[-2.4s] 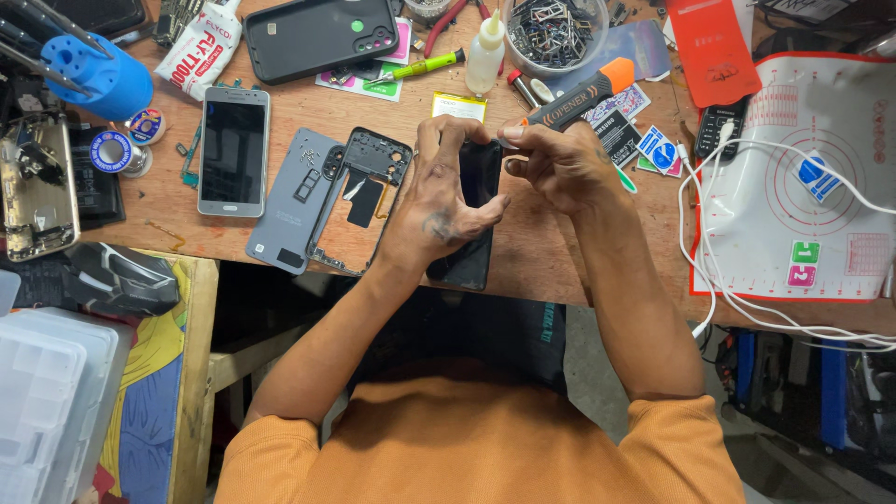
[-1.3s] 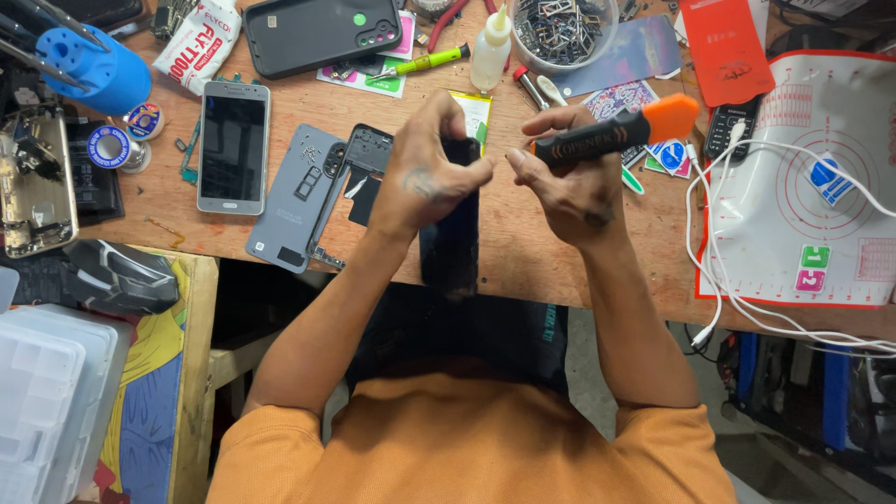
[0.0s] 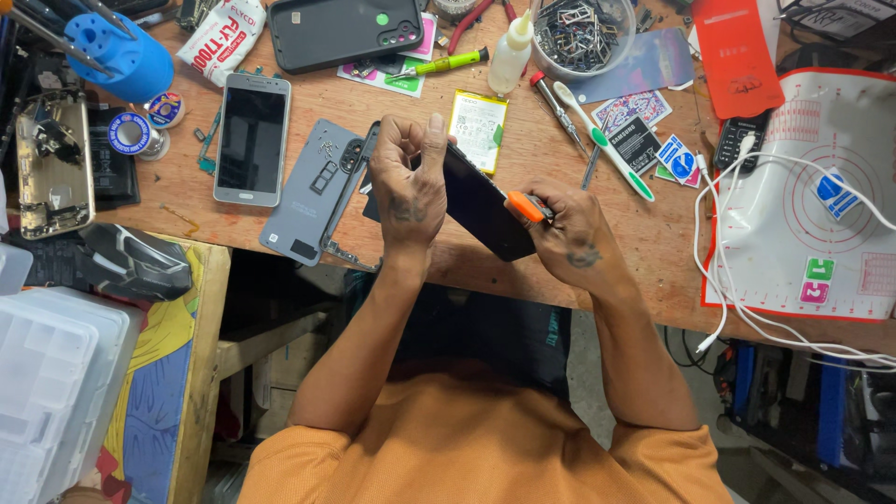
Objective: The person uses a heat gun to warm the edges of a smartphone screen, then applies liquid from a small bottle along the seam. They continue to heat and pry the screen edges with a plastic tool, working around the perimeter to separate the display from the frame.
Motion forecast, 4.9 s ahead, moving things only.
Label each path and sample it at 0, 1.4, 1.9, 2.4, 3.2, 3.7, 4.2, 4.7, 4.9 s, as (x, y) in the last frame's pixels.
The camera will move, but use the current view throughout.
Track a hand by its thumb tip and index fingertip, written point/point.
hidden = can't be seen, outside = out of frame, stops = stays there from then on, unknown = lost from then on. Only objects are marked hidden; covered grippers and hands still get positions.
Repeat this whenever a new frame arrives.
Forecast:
black smartphone screen assembly: (479, 203) (496, 217) (498, 216) (497, 215) (502, 220) (494, 218) (507, 221) (507, 222) (519, 226)
black and orange pry opener tool: (529, 210) (583, 214) (579, 195) (575, 188) (587, 145) (562, 193) (582, 124) (572, 145) (575, 117)
left hand: (437, 117)/(429, 150) (456, 191)/(464, 176) (458, 191)/(465, 176) (458, 190)/(467, 173) (462, 195)/(469, 174) (457, 191)/(467, 175) (457, 196)/(471, 182) (460, 194)/(472, 184) (464, 197)/(476, 188)
right hand: (513, 206)/(516, 211) (514, 200)/(525, 172) (509, 189)/(516, 171) (505, 185)/(515, 164) (520, 180)/(529, 157) (500, 188)/(511, 163) (519, 176)/(528, 151) (507, 190)/(525, 177) (513, 177)/(519, 167)

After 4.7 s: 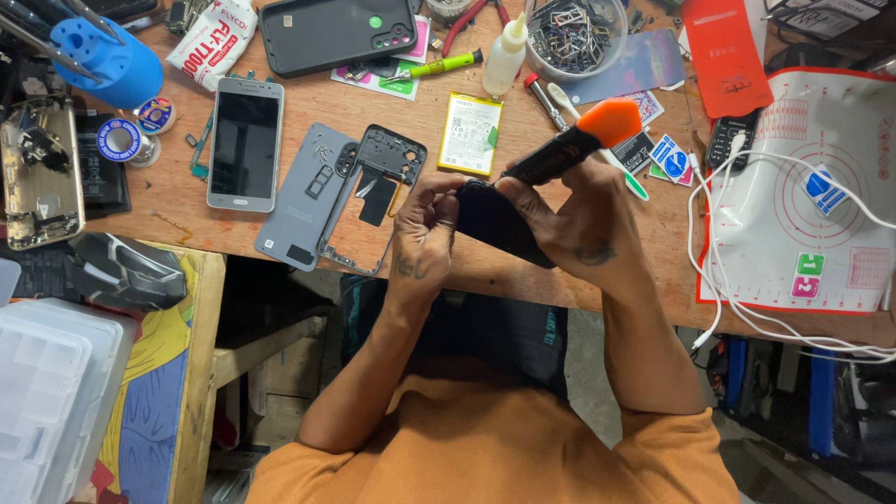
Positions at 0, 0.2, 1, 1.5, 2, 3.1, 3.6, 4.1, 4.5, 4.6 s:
black and orange pry opener tool: (567, 147) (570, 120) (560, 121) (548, 135) (547, 137) (561, 145) (564, 128) (559, 135) (589, 203) (581, 222)
left hand: (457, 197)/(468, 186) (460, 200)/(473, 190) (456, 194)/(462, 185) (471, 219)/(449, 189) (464, 227)/(447, 191) (474, 224)/(453, 197) (481, 219)/(458, 191) (531, 209)/(463, 198) (525, 204)/(462, 203) (526, 210)/(462, 206)
right hand: (504, 191)/(522, 179) (510, 179)/(516, 169) (513, 179)/(506, 167) (498, 196)/(494, 177) (499, 198)/(492, 178) (508, 210)/(503, 186) (527, 197)/(514, 167) (504, 182)/(515, 174) (522, 210)/(530, 190) (521, 218)/(527, 200)

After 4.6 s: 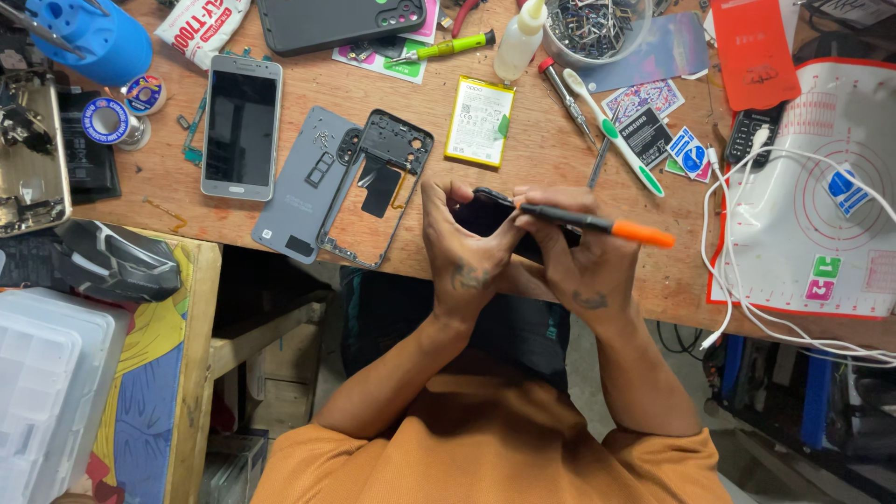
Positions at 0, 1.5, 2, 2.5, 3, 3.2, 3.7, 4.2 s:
black smartphone screen assembly: (521, 232) (483, 217) (498, 227) (508, 229) (507, 227) (502, 226) (485, 222) (483, 222)
black and orange pry opener tool: (592, 223) (515, 269) (576, 213) (585, 144) (583, 154) (595, 206) (559, 255) (529, 285)
left hand: (534, 207)/(466, 200) (514, 211)/(467, 203) (527, 209)/(469, 207) (539, 216)/(472, 214) (532, 210)/(467, 211) (533, 210)/(466, 209) (514, 215)/(467, 213) (524, 214)/(468, 210)
right hand: (529, 216)/(536, 197) (498, 231)/(507, 218) (514, 220)/(532, 202) (523, 204)/(529, 188) (515, 203)/(530, 179) (524, 216)/(534, 196) (504, 229)/(514, 211) (496, 242)/(503, 227)

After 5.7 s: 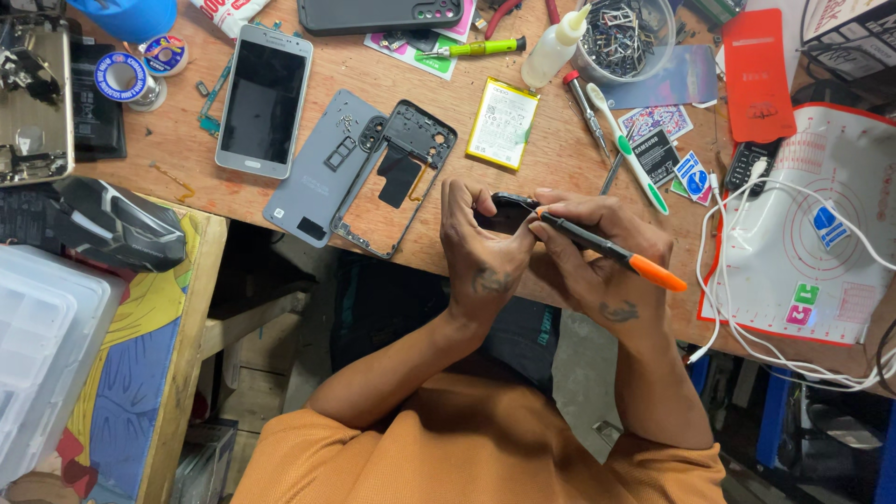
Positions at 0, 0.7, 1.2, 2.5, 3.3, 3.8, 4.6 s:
black smartphone screen assembly: (517, 218) (541, 223) (542, 227) (548, 225) (551, 220) (522, 201) (514, 200)
black and orange pry opener tool: (610, 249) (631, 212) (625, 195) (615, 152) (612, 141) (603, 196) (548, 266)
left hand: (543, 206)/(485, 213) (549, 217)/(492, 193) (504, 197)/(499, 192) (513, 221)/(488, 199) (558, 202)/(496, 180) (546, 186)/(496, 183) (538, 195)/(497, 186)
right hand: (541, 229)/(557, 209) (558, 219)/(569, 197) (554, 216)/(570, 194) (541, 196)/(553, 184) (544, 182)/(553, 166) (540, 201)/(551, 185) (524, 228)/(527, 204)

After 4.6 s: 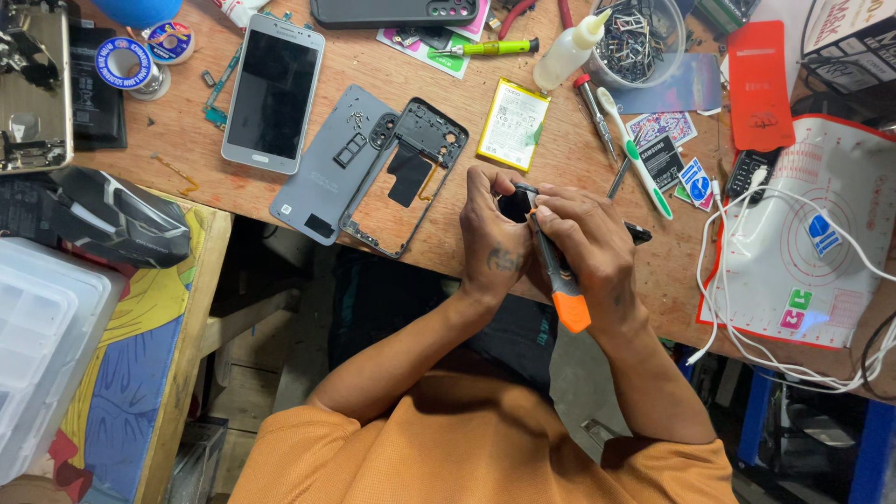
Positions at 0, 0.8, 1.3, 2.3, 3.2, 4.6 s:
black and orange pry opener tool: (557, 272) (563, 272) (570, 275) (582, 244) (582, 240) (598, 187)
left hand: (544, 200)/(504, 190) (543, 198)/(502, 190) (547, 202)/(502, 196) (558, 200)/(501, 196) (551, 192)/(501, 188) (559, 189)/(499, 188)
right hand: (533, 233)/(539, 209) (531, 230)/(541, 214) (536, 236)/(545, 219) (540, 210)/(553, 202) (541, 213)/(547, 195) (536, 198)/(557, 184)

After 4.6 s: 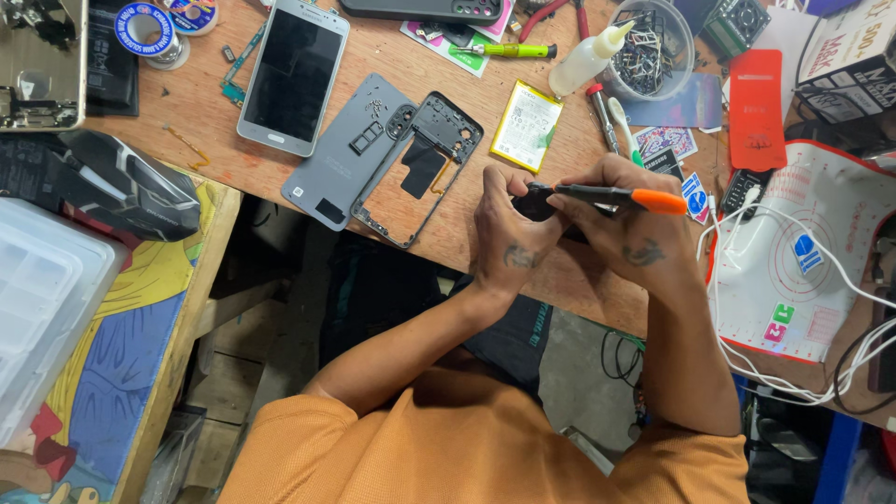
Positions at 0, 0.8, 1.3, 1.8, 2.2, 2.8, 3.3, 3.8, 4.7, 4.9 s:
black smartphone screen assembly: (540, 206) (536, 200) (539, 202) (541, 202) (541, 201) (589, 222) (577, 198) (565, 184) (558, 213) (556, 215)
black and orange pry opener tool: (617, 197) (583, 256) (602, 244) (594, 259) (600, 249) (724, 221) (625, 210) (590, 273) (697, 237) (691, 233)
left hand: (578, 197)/(519, 190) (558, 193)/(522, 186) (577, 199)/(523, 191) (575, 197)/(526, 188) (575, 196)/(521, 188) (576, 190)/(525, 192) (566, 173)/(521, 158) (600, 230)/(566, 138) (552, 259)/(568, 171) (550, 262)/(566, 174)
right hand: (556, 204)/(577, 192) (553, 218)/(561, 204) (563, 216)/(568, 201) (562, 219)/(567, 209) (563, 216)/(570, 203) (644, 191)/(658, 190) (606, 202)/(607, 199) (549, 246)/(538, 247) (625, 209)/(636, 196) (619, 203)/(629, 193)

